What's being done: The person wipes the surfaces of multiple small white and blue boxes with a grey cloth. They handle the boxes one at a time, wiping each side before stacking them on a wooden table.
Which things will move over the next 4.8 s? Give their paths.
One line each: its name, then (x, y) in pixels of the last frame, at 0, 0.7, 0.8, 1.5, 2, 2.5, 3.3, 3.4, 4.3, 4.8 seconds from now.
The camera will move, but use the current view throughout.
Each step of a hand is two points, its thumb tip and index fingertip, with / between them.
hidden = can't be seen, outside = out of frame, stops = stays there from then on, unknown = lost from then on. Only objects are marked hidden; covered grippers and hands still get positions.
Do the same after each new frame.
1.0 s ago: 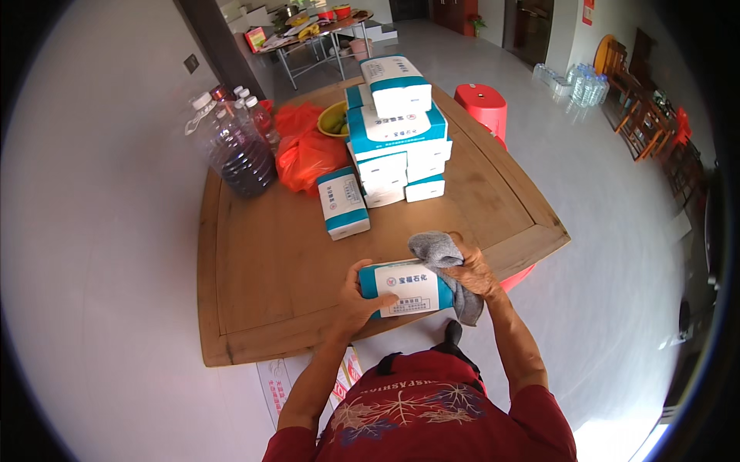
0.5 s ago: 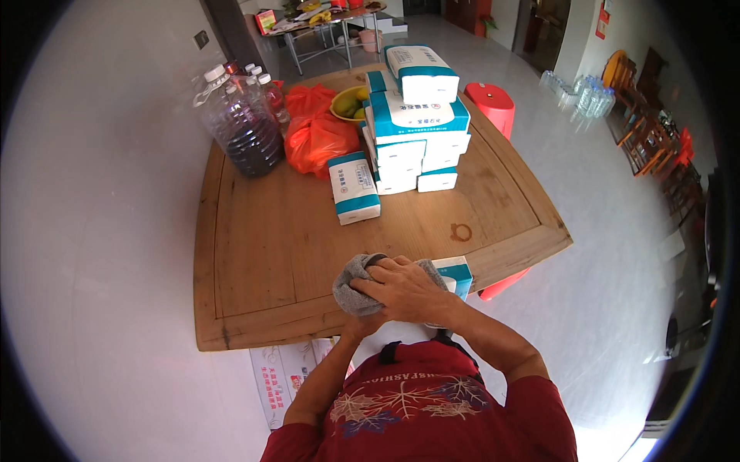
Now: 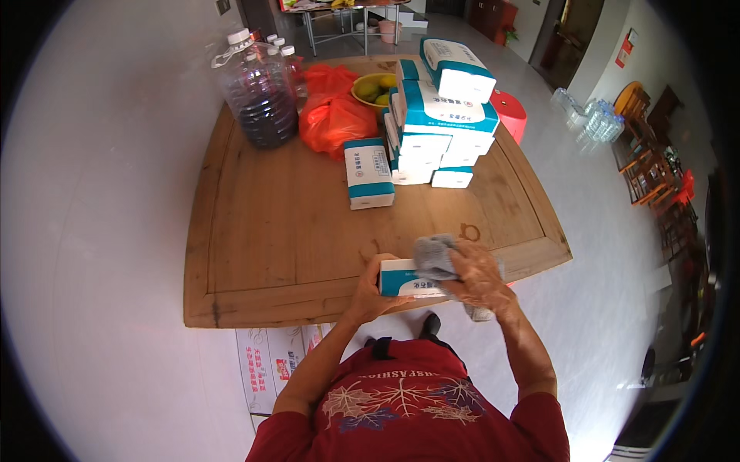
white and teal tissue pack: (423, 280) (419, 278) (419, 277) (397, 258) (402, 283) (406, 284) (357, 262) (367, 272) (350, 228) (353, 222)
grey cloth: (439, 260) (443, 268) (442, 268) (419, 284) (415, 230) (422, 243) (405, 254) (407, 249) (413, 251) (415, 244)
left hand: (414, 300)/(400, 263) (408, 294)/(393, 253) (408, 292)/(389, 249) (391, 257)/(399, 245) (412, 296)/(389, 245) (420, 320)/(397, 239) (333, 280)/(358, 240) (344, 287)/(366, 248) (325, 214)/(341, 202) (355, 242)/(354, 221)
right hand: (441, 280)/(441, 254) (444, 295)/(448, 256) (444, 294)/(448, 255) (417, 309)/(432, 275) (417, 249)/(406, 234) (429, 266)/(420, 245) (400, 272)/(401, 240) (397, 263)/(397, 230) (374, 284)/(414, 234) (406, 248)/(407, 226)

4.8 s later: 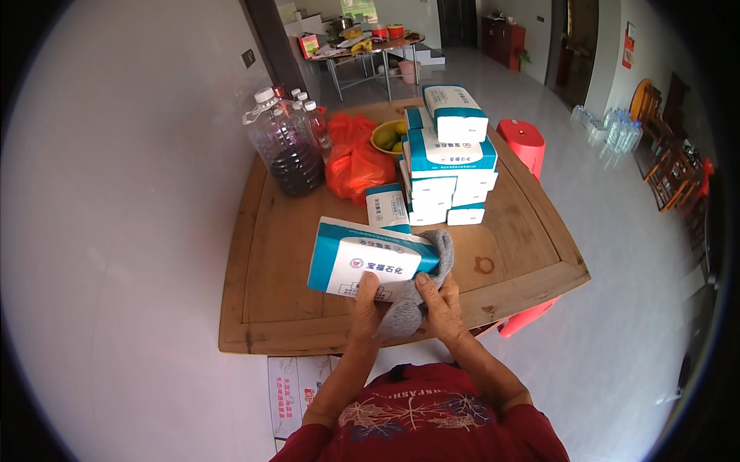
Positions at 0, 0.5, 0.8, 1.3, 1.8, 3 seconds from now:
white and teal tissue pack: (370, 260) (372, 266) (408, 277) (420, 286) (413, 285) (415, 296)
grey cloth: (425, 277) (427, 274) (448, 254) (437, 252) (425, 260) (423, 258)
left hand: (370, 277)/(372, 260) (386, 277)/(375, 266) (424, 300)/(395, 271) (426, 310)/(399, 283) (414, 302)/(396, 278) (424, 323)/(402, 297)
right hand: (416, 282)/(419, 262) (417, 306)/(426, 277) (435, 279)/(440, 255) (430, 296)/(433, 264) (422, 292)/(431, 266) (421, 289)/(423, 268)

